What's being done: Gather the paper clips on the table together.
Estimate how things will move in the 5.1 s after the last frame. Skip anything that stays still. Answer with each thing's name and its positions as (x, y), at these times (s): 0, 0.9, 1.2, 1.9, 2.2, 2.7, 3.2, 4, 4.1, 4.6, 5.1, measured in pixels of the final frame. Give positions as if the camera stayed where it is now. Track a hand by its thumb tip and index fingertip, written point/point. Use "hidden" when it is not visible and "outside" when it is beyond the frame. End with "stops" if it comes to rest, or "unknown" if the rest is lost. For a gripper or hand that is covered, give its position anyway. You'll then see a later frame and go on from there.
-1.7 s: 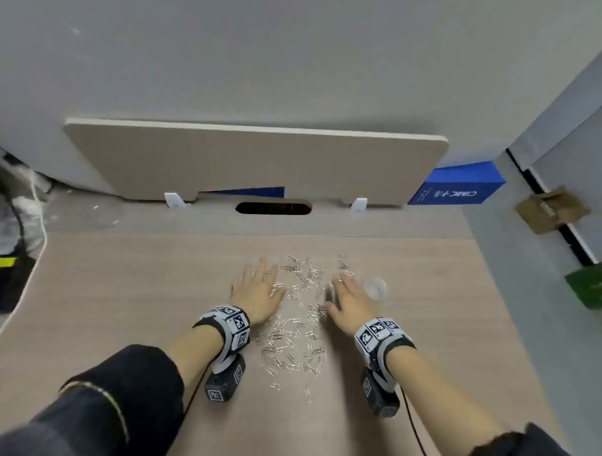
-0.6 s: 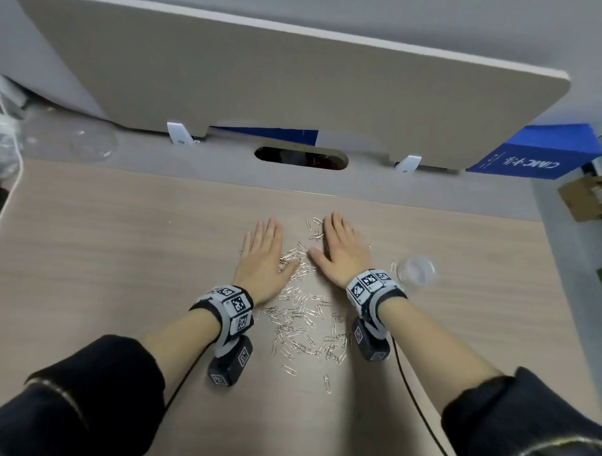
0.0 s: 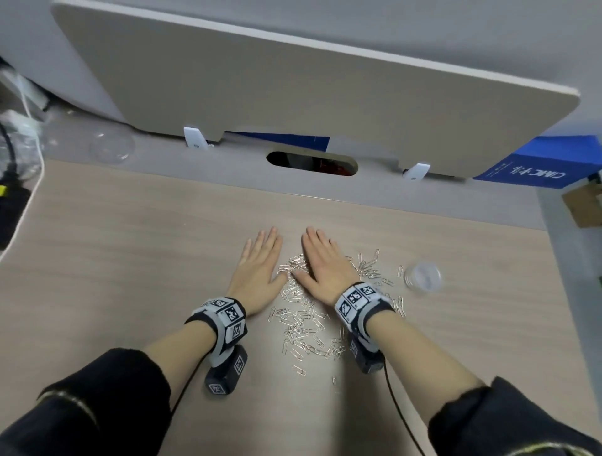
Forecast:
pile of silver paper clips: (308, 312) (337, 295) (330, 310) (338, 313) (334, 314) (334, 314) (342, 316) (343, 317) (342, 318) (346, 315) (349, 311)
left hand: (284, 271)/(280, 233) (334, 303)/(333, 258) (328, 303)/(327, 257) (336, 319)/(343, 285) (290, 305)/(288, 285) (290, 308)/(295, 312) (316, 345)/(320, 353) (292, 332)/(309, 344) (283, 338)/(299, 350) (286, 346)/(296, 354) (294, 300)/(302, 298)
right hand: (295, 269)/(307, 234) (345, 287)/(364, 257) (339, 281)/(354, 250) (341, 324)/(353, 289) (416, 333)/(425, 316) (397, 333)/(388, 327) (375, 352)/(369, 346) (355, 357)/(338, 362) (341, 379)/(323, 390) (371, 350)/(358, 361) (387, 316)/(378, 314)

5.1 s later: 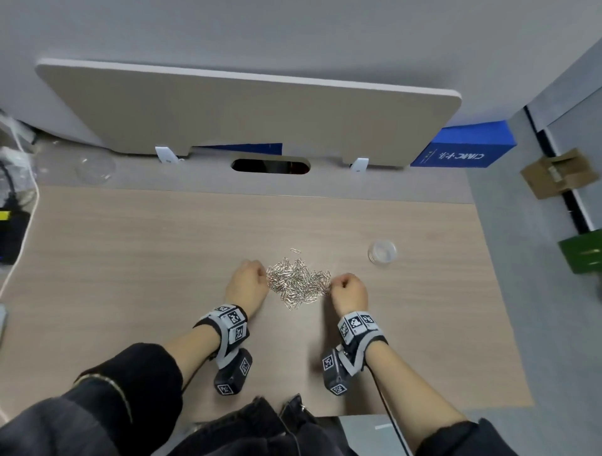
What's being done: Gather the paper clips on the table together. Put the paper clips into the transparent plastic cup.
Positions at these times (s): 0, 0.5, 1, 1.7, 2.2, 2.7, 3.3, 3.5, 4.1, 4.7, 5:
pile of silver paper clips: (297, 281) (293, 279) (284, 279) (324, 295) (324, 295) (324, 295) (324, 295) (324, 295) (289, 289) (283, 288) (287, 300)
small transparent plastic cup: (382, 253) (382, 253) (382, 253) (348, 258) (322, 262) (303, 270) (298, 276) (296, 275) (272, 280) (265, 281) (281, 277)
round clear plastic lid: (384, 251) (384, 251) (384, 251) (352, 256) (326, 261) (311, 268) (355, 262) stops
left hand: (258, 280)/(265, 278) (264, 276)/(270, 270) (274, 278)/(280, 261) (320, 257)/(321, 247) (324, 239)/(335, 258) (294, 268)/(303, 278) (292, 266)/(307, 283) (286, 265)/(302, 282) (256, 267)/(276, 279) (254, 266)/(267, 277) (273, 260)/(287, 271)
right hand: (336, 286)/(330, 286) (324, 275)/(320, 267) (295, 280)/(285, 267) (379, 271)/(369, 253) (330, 241)/(333, 261) (304, 277)/(302, 251) (354, 268)/(363, 264) (363, 269)/(363, 261) (281, 302)/(293, 261) (296, 276)/(298, 273) (288, 272)/(291, 268)

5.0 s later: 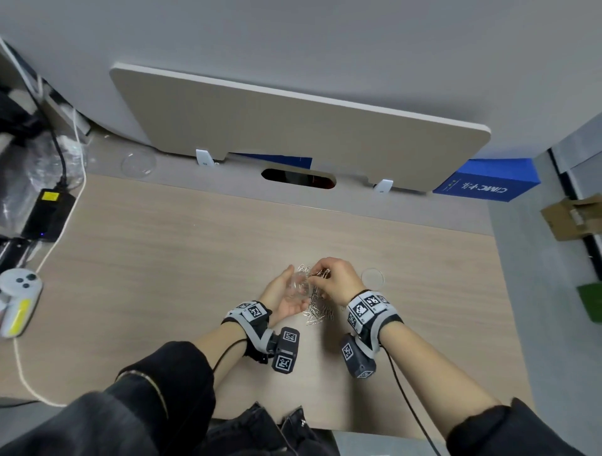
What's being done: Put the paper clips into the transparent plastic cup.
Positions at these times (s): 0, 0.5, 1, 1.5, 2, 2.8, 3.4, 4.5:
pile of silver paper clips: (317, 301) (318, 305) (303, 286) (292, 279) (301, 288) (317, 292) (305, 284) (306, 292)
small transparent plastic cup: (299, 285) (303, 287) (285, 285) (274, 287) (284, 287) (299, 291) (292, 289) (301, 288)
left hand: (295, 267)/(307, 278) (295, 269)/(312, 280) (282, 262)/(294, 277) (266, 269)/(285, 288) (278, 267)/(288, 283) (292, 270)/(305, 279) (285, 296)/(297, 280) (308, 312)/(314, 281)
right hand: (309, 279)/(312, 276) (308, 272)/(303, 275) (301, 312)/(313, 271) (294, 297)/(296, 280) (309, 284)/(313, 281) (328, 278)/(329, 273) (312, 310)/(312, 282) (308, 289)/(306, 286)

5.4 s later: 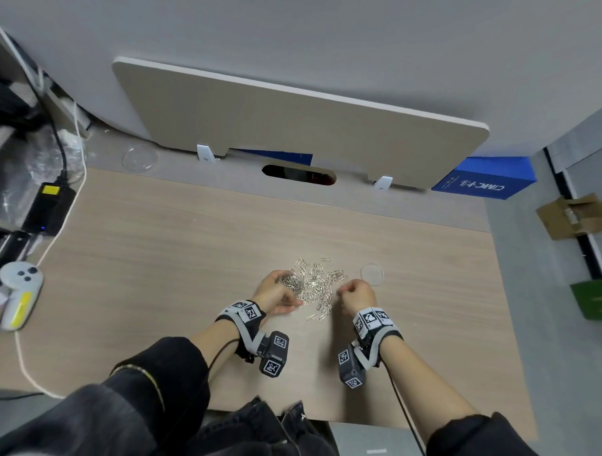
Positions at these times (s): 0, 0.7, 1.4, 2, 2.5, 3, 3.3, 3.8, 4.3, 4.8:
pile of silver paper clips: (315, 286) (310, 282) (303, 276) (304, 276) (306, 280) (304, 277) (296, 270) (314, 270) (316, 272) (301, 282)
small transparent plastic cup: (291, 285) (286, 281) (283, 282) (294, 285) (301, 287) (283, 284) (263, 273) (244, 271) (252, 271) (272, 269)
left hand: (294, 305)/(296, 276) (288, 300)/(291, 271) (284, 301)/(287, 273) (294, 305)/(298, 277) (299, 308)/(306, 279) (285, 305)/(290, 276) (267, 292)/(268, 264) (249, 287)/(249, 262) (256, 290)/(255, 263) (287, 282)/(273, 264)
right hand: (343, 295)/(336, 295) (326, 284)/(337, 275) (314, 292)/(314, 282) (311, 286)/(315, 280) (317, 271)/(307, 270) (317, 304)/(302, 310) (300, 285)/(293, 283) (287, 289)/(283, 284) (283, 290)/(280, 285) (314, 273)/(305, 257)

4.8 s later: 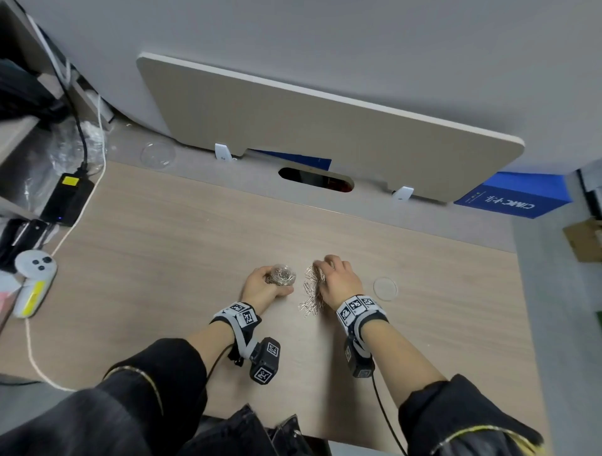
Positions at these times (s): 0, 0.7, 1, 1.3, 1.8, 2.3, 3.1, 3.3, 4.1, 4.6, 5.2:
pile of silver paper clips: (311, 291) (316, 297) (316, 296) (316, 291) (319, 291) (307, 297) (303, 294) (307, 290) (322, 276) (304, 298) (324, 285)
small transparent plastic cup: (282, 276) (286, 285) (286, 284) (286, 285) (287, 285) (287, 285) (265, 268) (257, 266) (268, 272) (287, 284) (271, 275)
left hand: (296, 291)/(284, 271) (295, 307)/(286, 279) (296, 306)/(287, 278) (296, 305)/(286, 277) (296, 306)/(287, 277) (295, 307)/(286, 276) (279, 284)/(265, 263) (271, 281)/(257, 260) (279, 288)/(266, 266) (296, 303)/(285, 278) (284, 289)/(269, 269)
right hand: (325, 284)/(317, 265) (338, 294)/(330, 275) (331, 292)/(337, 282) (305, 299)/(335, 286) (333, 292)/(330, 291) (300, 279)/(301, 277) (305, 266)/(300, 243) (292, 261)/(287, 237) (311, 299)/(297, 270) (316, 312)/(311, 276) (301, 328)/(300, 297)

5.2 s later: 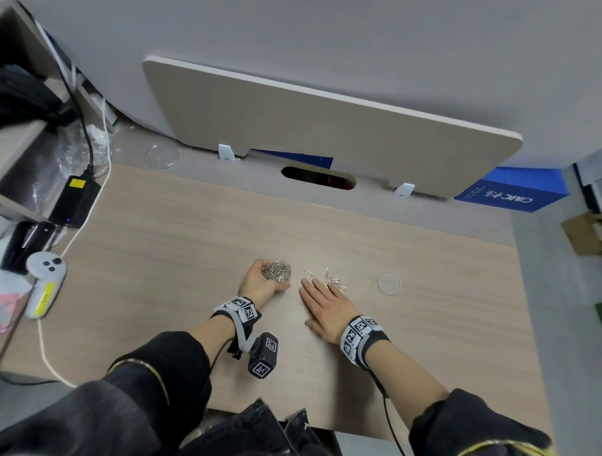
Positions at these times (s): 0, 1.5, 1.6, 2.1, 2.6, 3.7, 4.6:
pile of silver paper clips: (329, 280) (320, 300) (317, 298) (316, 298) (318, 297) (322, 297) (319, 288)
small transparent plastic cup: (277, 272) (295, 285) stops
left hand: (291, 285)/(275, 266) (303, 306)/(295, 279) (301, 305)/(294, 278) (299, 305)/(292, 278) stops
right hand: (308, 323)/(306, 293) (323, 318)/(332, 282) (325, 311)/(331, 286) (337, 298)/(337, 295) (338, 290)/(336, 289) (351, 296)/(356, 291) (313, 304)/(332, 291)

